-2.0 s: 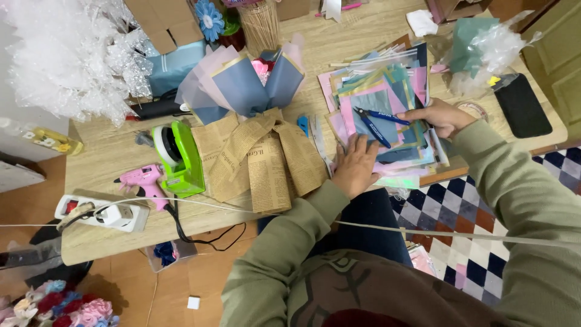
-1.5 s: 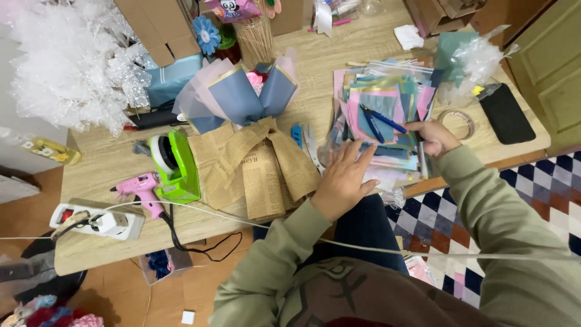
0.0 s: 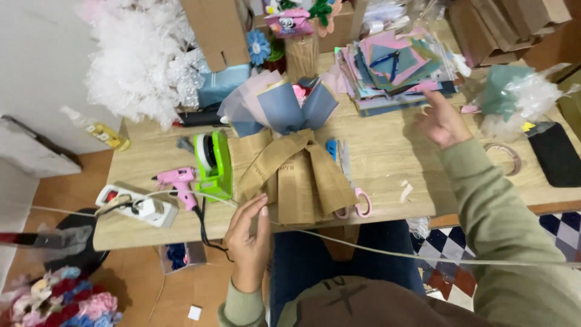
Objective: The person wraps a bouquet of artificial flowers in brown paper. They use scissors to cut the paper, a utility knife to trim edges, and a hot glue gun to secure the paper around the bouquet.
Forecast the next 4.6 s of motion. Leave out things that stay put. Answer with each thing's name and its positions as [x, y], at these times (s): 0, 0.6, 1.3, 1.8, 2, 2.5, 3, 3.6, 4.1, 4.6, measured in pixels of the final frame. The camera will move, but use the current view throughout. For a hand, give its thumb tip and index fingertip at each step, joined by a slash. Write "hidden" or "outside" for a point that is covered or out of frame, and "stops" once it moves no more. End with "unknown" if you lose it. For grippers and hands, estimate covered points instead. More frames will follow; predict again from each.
flower bouquet in blue and pink wrap: [289, 129] [290, 138] [295, 154] [247, 179] [247, 179] [247, 179] [247, 179] [302, 146] [298, 134] [298, 132]
brown newsprint paper sheet: [245, 149] [245, 149] [245, 149] [245, 149] [245, 149] [253, 190] [315, 174] [412, 149] [407, 144] [407, 144]
brown newsprint paper sheet: [265, 165] [265, 165] [291, 170] [260, 183] [260, 183] [260, 183] [284, 171] [304, 160] [297, 154] [296, 157]
left hand: [263, 210]/[266, 200] [318, 212]/[306, 196] [317, 200]/[290, 168] [245, 210]/[252, 185] [239, 209]/[241, 180] [225, 199]/[225, 177] [287, 237]/[297, 223] [316, 176]/[303, 162] [296, 148]/[296, 147] [302, 158]/[297, 150]
right hand: [424, 89]/[425, 94] [386, 193]/[384, 184] [343, 213]/[342, 172] [388, 185]/[377, 170] [381, 188]/[369, 175] [386, 193]/[372, 183] [410, 227]/[366, 166] [428, 143]/[444, 124] [376, 158]/[377, 146] [354, 179]/[356, 175]

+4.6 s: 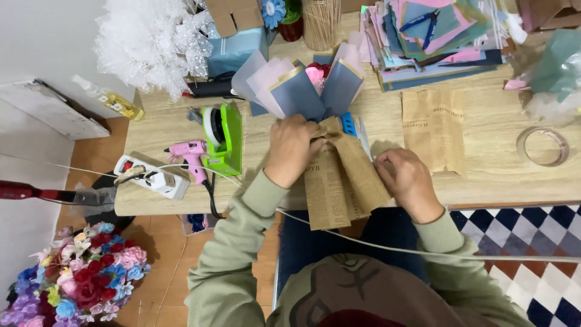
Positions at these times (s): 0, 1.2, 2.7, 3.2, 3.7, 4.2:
flower bouquet in blue and pink wrap: [316, 116] [305, 139] stops
brown newsprint paper sheet: [314, 138] [280, 171] [341, 195] [350, 190] [361, 194] [361, 190]
left hand: [320, 141]/[315, 132] [299, 125]/[303, 128] [308, 164]/[322, 183] [317, 159]/[330, 174] [332, 161]/[342, 162] [325, 156]/[330, 152]
right hand: [376, 165]/[379, 160] [381, 187]/[391, 178] [356, 167]/[364, 135] [373, 171]/[406, 128] [395, 164]/[431, 122] [403, 160]/[424, 128]

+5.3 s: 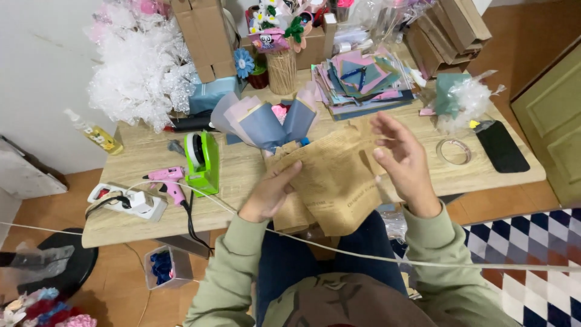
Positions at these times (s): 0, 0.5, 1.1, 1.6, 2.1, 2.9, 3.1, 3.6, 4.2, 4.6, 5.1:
brown newsprint paper sheet: [336, 178] [319, 199] [327, 223] [286, 148] [238, 168] [273, 147] [285, 147] [294, 151] [297, 151] stops
pink-handled scissors: hidden hidden hidden hidden [342, 179] [382, 189] [374, 196] [362, 194] [362, 196] stops
left hand: [300, 162]/[307, 161] [287, 159]/[291, 163] [341, 183]/[340, 179] [354, 189]/[341, 157] [289, 171]/[289, 173] [319, 147]/[317, 150] [330, 147]/[325, 151] [340, 156]/[330, 154] [342, 159]/[331, 154] stops
right hand: [371, 149]/[381, 113] [341, 162]/[346, 167] [345, 184]/[347, 162] [329, 141]/[336, 128] [355, 182]/[362, 178] [381, 218]/[387, 208] [383, 229]/[367, 217] [373, 229]/[357, 216] [371, 229]/[360, 219] stops

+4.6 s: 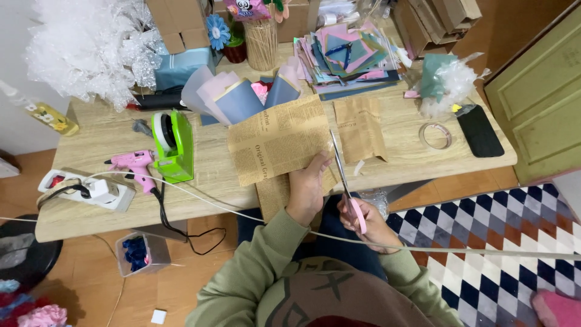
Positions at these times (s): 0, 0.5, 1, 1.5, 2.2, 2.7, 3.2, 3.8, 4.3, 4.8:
brown newsprint paper sheet: [280, 139] [281, 140] [280, 141] [279, 142] [282, 140] [319, 127] [330, 164] [328, 178] stops
pink-handled scissors: [346, 187] [345, 188] [345, 189] [341, 190] [371, 130] [370, 99] [377, 132] [353, 147] [342, 133] [341, 133]
left hand: [329, 149]/[318, 145] [328, 150]/[316, 144] [328, 150]/[315, 144] [326, 151]/[315, 144] [341, 150]/[332, 148] [365, 181]/[360, 157] [329, 111]/[331, 104] [325, 119]/[323, 123] [322, 120]/[319, 125] [319, 120]/[317, 125]
right hand: [353, 220]/[341, 210] [353, 220]/[342, 210] [351, 219]/[340, 210] [353, 218]/[337, 214] [338, 157]/[339, 154] [353, 136]/[356, 135] [376, 156]/[365, 147] [357, 204]/[349, 186] [352, 201]/[342, 185] [349, 202]/[341, 187]

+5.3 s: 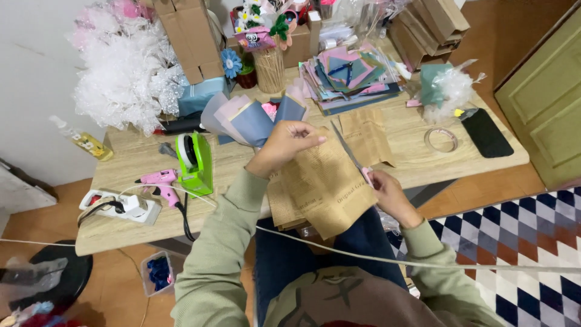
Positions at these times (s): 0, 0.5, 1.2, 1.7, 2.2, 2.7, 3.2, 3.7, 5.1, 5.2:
brown newsprint paper sheet: [329, 182] [330, 180] [349, 159] [365, 181] [352, 194] [378, 102] [392, 116] [403, 114] [386, 130] [385, 128]
pink-handled scissors: [356, 162] hidden hidden [338, 152] stops
left hand: [325, 139]/[322, 136] [324, 136]/[321, 139] [325, 125]/[327, 128] [356, 168]/[356, 167] [324, 186]/[327, 189] [354, 88]/[358, 92] [373, 115]/[351, 93] [378, 154]/[367, 132] [392, 174]/[386, 158] [394, 174]/[386, 159]
right hand: [360, 187]/[364, 181] [348, 173]/[348, 163] [379, 126]/[382, 132] [404, 145]/[396, 152] [369, 151]/[370, 134] [438, 113]/[415, 107] [404, 115]/[406, 105] [422, 104]/[421, 102] [403, 144]/[408, 129] [394, 139]/[396, 125]

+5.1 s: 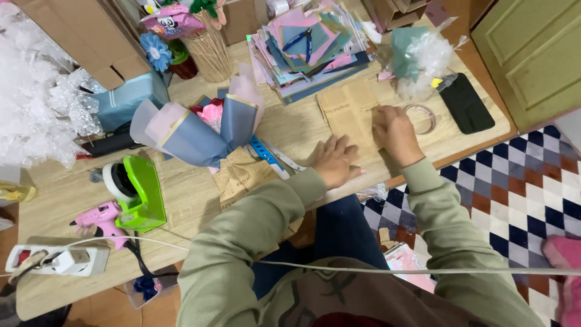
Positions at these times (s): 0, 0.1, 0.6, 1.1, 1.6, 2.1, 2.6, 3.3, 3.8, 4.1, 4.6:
flower bouquet in blue and pink wrap: [223, 153] [223, 153] [223, 153] [223, 153] [223, 153] [225, 151] [229, 160] [229, 183] [227, 182] [218, 182] [217, 185]
pink-handled scissors: [292, 163] [292, 163] [292, 163] [292, 163] [292, 163] [292, 163] [284, 176] [311, 168] stops
clear tape roll: [418, 119] [418, 119] [418, 119] [418, 117] [365, 111] stops
blue utility knife: [267, 155] [267, 155] [267, 155] [267, 155] [267, 155] [267, 155] [267, 155] [263, 167] [286, 189] [269, 191] [262, 193]
left hand: [364, 170]/[357, 148] [366, 170]/[357, 150] [349, 152]/[355, 145] [348, 155]/[344, 147] [349, 155]/[345, 146] [212, 165]/[208, 185] [244, 194]/[236, 179] [226, 222]/[228, 209] [245, 204]/[224, 198] [240, 203]/[234, 191] [242, 203]/[235, 189]
right hand: [374, 127]/[378, 108] [363, 125]/[364, 109] [354, 134]/[355, 119] [406, 124]/[414, 112] [365, 127]/[360, 118] [377, 130]/[372, 122] [300, 190]/[297, 181] [263, 175]/[258, 157] [283, 207]/[281, 182] [282, 198]/[269, 188] [276, 195]/[260, 185]

